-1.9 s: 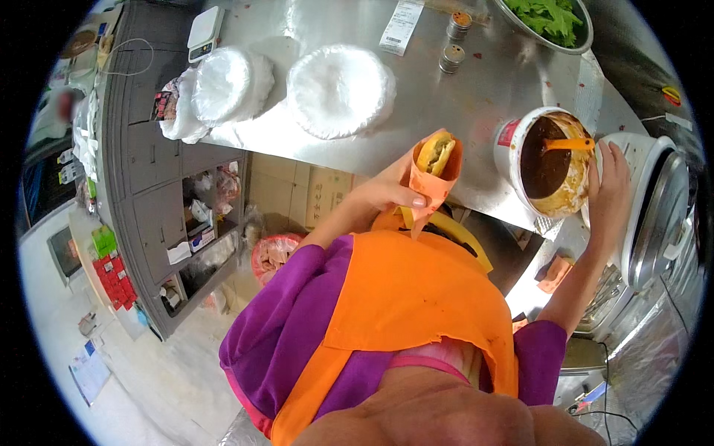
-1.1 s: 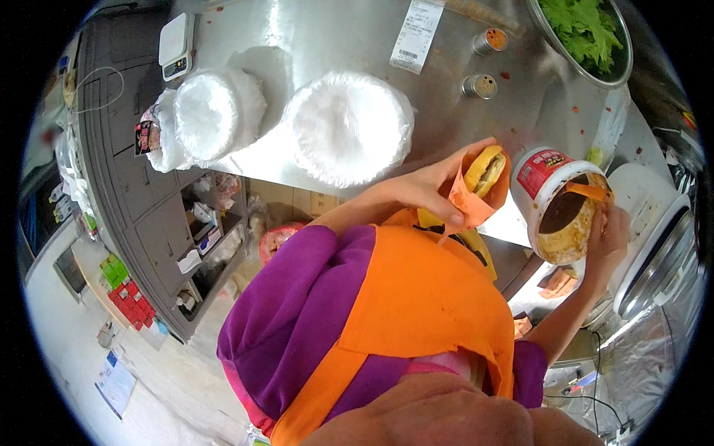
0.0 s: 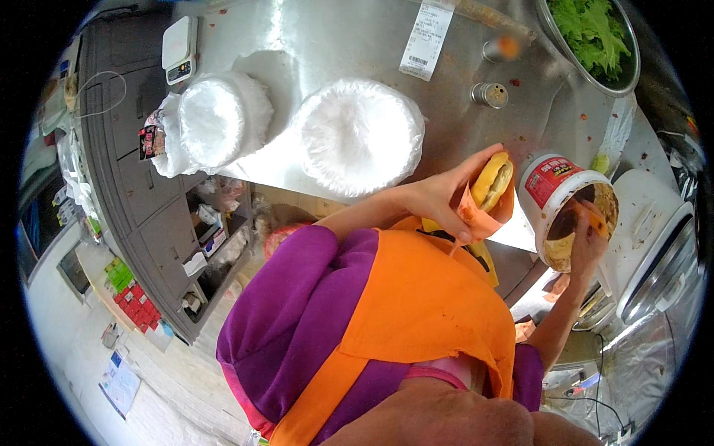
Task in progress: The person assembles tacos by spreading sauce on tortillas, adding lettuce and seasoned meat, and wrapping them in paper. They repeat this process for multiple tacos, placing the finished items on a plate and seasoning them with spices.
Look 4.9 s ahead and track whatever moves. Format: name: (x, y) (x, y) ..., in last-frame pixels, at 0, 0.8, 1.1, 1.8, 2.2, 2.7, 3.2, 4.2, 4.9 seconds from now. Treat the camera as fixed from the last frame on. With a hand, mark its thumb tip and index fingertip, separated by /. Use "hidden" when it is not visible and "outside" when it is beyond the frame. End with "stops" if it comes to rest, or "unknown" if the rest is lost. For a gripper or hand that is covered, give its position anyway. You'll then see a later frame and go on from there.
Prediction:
yellow flatbread taco in orange paper wrapper: (488, 194) (516, 201) (541, 209) (560, 210) (564, 215) (557, 215) (550, 208) (509, 162) (491, 154)
orange-handled sauce brush: (591, 217) (581, 227) (586, 240) (604, 287) (591, 292) (564, 300) (565, 317) (557, 235) (555, 234)
left hand: (469, 241)/(500, 150) (497, 244)/(525, 158) (519, 248)/(554, 168) (533, 241)/(573, 174) (540, 250)/(590, 180) (539, 235)/(589, 182) (534, 237)/(582, 177) (512, 209)/(523, 126) (517, 181)/(498, 102)
right hand: (584, 212)/(587, 202) (583, 233)/(584, 223) (592, 257)/(595, 245) (604, 321)/(611, 301) (593, 319)/(602, 307) (560, 313)/(578, 318) (553, 338)/(573, 350) (560, 257)/(569, 240) (661, 306)/(663, 304)

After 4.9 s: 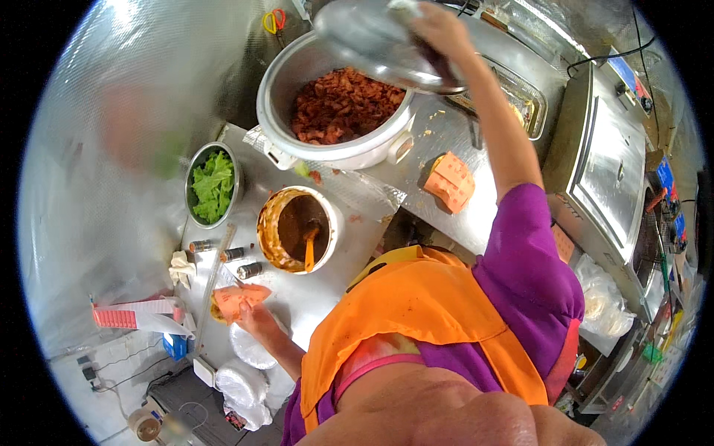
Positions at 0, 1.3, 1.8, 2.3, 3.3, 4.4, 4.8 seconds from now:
yellow flatbread taco in orange paper wrapper: (236, 302) (240, 289) (247, 282) (249, 286) (216, 241) (218, 239) (222, 241)
metal cooker lid: (388, 45) (492, 70) stops
metal tongs: hidden (497, 108) (254, 120) (227, 145) (234, 215) (246, 211) (239, 199)
green lettuce leaf: hidden hidden hidden hidden (190, 233) (206, 222) (206, 223)
left hand: (242, 296)/(223, 289) (247, 291)/(230, 277) (254, 285)/(245, 265) (255, 289)/(248, 272) (233, 225)/(196, 254) (241, 232)/(194, 251) (245, 235)/(200, 250)
right hand: (412, 18)/(420, 11) (515, 137)/(517, 135) (289, 112)/(283, 100) (232, 133)/(239, 131) (259, 203)/(248, 192) (265, 202)/(257, 194) (263, 187)/(255, 173)

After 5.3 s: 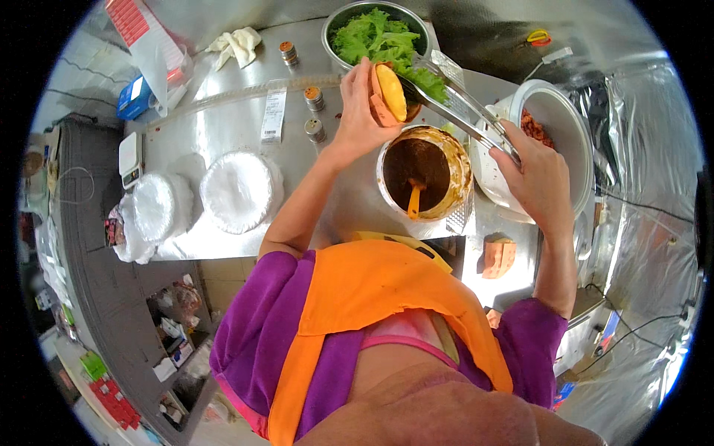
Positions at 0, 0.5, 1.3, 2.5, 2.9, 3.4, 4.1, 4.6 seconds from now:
yellow flatbread taco in orange paper wrapper: (389, 95) (435, 106) (497, 119) (504, 118) (503, 112) (506, 116) (499, 115) (495, 117)
metal tongs: (469, 114) (534, 135) (533, 148) (586, 152) (566, 164) (592, 169) (587, 171) (552, 157)
green lettuce leaf: (422, 80) (465, 103) (513, 115) (525, 119) (534, 108) (523, 99) (519, 104) (512, 114)
portion of seasoned meat: hidden hidden hidden (574, 95) (540, 104) (549, 127) (536, 135) (500, 115)
left hand: (403, 120)/(364, 59) (442, 138)/(420, 64) (501, 151)/(489, 81) (505, 148)/(493, 77) (505, 142)/(493, 71) (513, 144)/(498, 74) (504, 142)/(490, 76) (498, 147)/(482, 77)
right hand: (498, 151)/(506, 125) (565, 189)/(572, 166) (553, 166)/(550, 156) (596, 201)/(595, 185) (583, 204)/(580, 184) (611, 201)/(614, 186) (608, 207)/(611, 184) (563, 178)/(568, 171)

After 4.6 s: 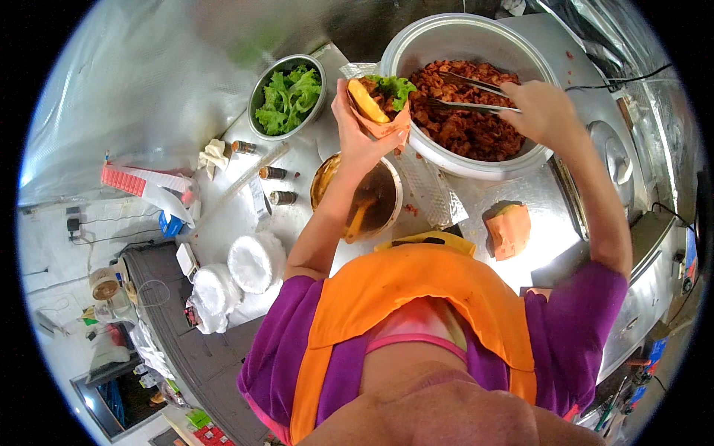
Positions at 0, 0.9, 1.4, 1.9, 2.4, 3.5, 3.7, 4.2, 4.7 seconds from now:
yellow flatbread taco in orange paper wrapper: (378, 106) (380, 105) (372, 89) (412, 69) (429, 63) (441, 63) (435, 65) stops
metal tongs: (477, 95) (463, 90) (514, 66) (508, 74) (528, 79) (520, 92) (545, 82) (558, 69) (526, 90)
green lettuce leaf: (395, 89) (398, 92) (394, 72) hidden hidden (472, 47) (459, 70) (456, 50) (460, 70)
portion of seasoned meat: (383, 100) (386, 103) (378, 83) hidden hidden hidden hidden hidden hidden
portion of seasoned meat: hidden (423, 80) (441, 31) (426, 42) (444, 40) (438, 46) (438, 55) (440, 64) (440, 65)
left hand: (402, 131)/(341, 83) (400, 132)/(353, 81) (396, 118)/(335, 63) (437, 106)/(373, 30) (456, 95)/(390, 24) (463, 95)/(398, 28) (461, 96)/(392, 29) stops
right hand: (505, 109)/(511, 95) (491, 106)/(493, 95) (567, 116)/(560, 98) (575, 128)/(564, 104) (601, 131)/(594, 93) (588, 161)/(588, 123) (607, 158)/(609, 120) (612, 144)/(612, 110) (582, 152)/(584, 117)

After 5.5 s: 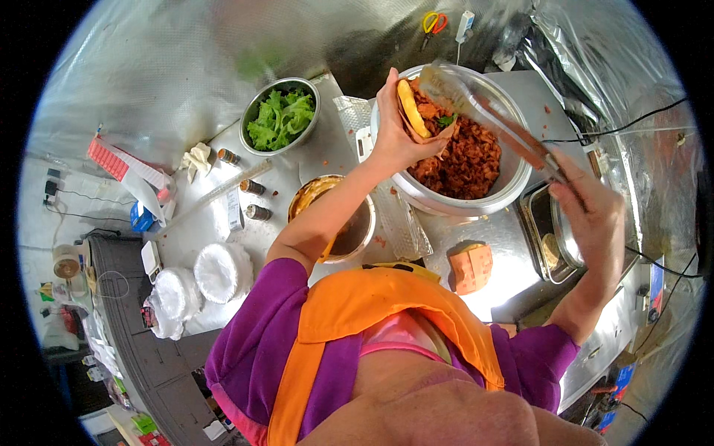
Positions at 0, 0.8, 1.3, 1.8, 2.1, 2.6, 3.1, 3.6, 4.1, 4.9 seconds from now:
yellow flatbread taco in orange paper wrapper: (423, 109) (411, 115) (391, 130) (353, 158) (352, 169) (337, 175) (281, 234) (182, 243) (158, 245) (162, 237)
metal tongs: (500, 126) (491, 133) (466, 143) (466, 143) (466, 143) (466, 143) (466, 143) (466, 143) hidden hidden
green lettuce leaf: (445, 117) (438, 106) (405, 108) (372, 132) (374, 140) (355, 154) hidden hidden hidden hidden
portion of seasoned meat: (427, 108) (415, 111) (401, 123) (365, 146) (365, 155) (344, 167) (278, 217) hidden hidden hidden
left hand: (441, 139)/(391, 70) (432, 149)/(371, 80) (420, 157)/(338, 107) (343, 188)/(363, 133) (331, 191)/(361, 142) (306, 170)/(334, 153) (279, 254)/(281, 209) (175, 312)/(171, 306) (156, 285)/(154, 275) (154, 277)/(153, 271)
right hand: (556, 188)/(557, 154) (514, 159)/(522, 132) (385, 159)/(446, 78) (368, 189)/(372, 118) (422, 158)/(412, 128) (485, 156)/(490, 118) (286, 251)/(268, 203) (177, 238)/(178, 222) (150, 236)/(159, 235) (156, 228)/(163, 227)

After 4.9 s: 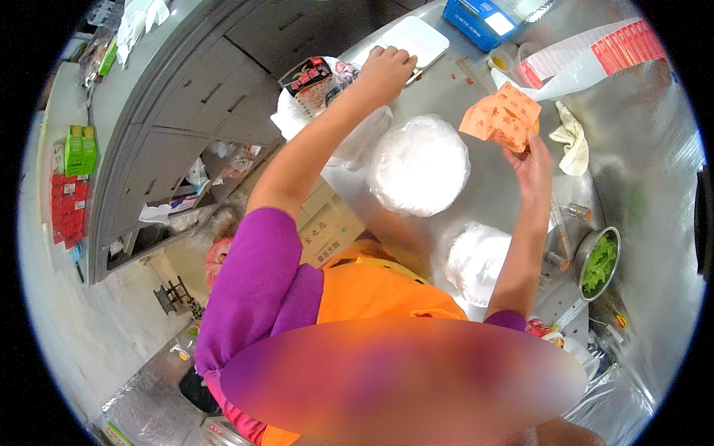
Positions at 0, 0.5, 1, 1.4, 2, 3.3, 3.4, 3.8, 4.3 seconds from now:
yellow flatbread taco in orange paper wrapper: (503, 118) (462, 66) (438, 49) (432, 49) (430, 49) (543, 189) (543, 251) (482, 263) (482, 270)
left hand: (399, 73)/(410, 67) (362, 179)/(365, 170) (364, 188)/(364, 177) (364, 187)/(363, 176) (363, 188)/(362, 177) (357, 175)/(357, 168) (357, 176)/(358, 170) (436, 279)/(455, 245) (424, 260)/(430, 223)
right hand: (532, 130)/(520, 126) (485, 68)/(478, 70) (458, 51)/(453, 53) (451, 48)/(448, 52) (469, 47)/(452, 62) (555, 201)/(565, 179) (548, 267)/(570, 244) (475, 270)/(498, 258) (464, 287)/(506, 275)

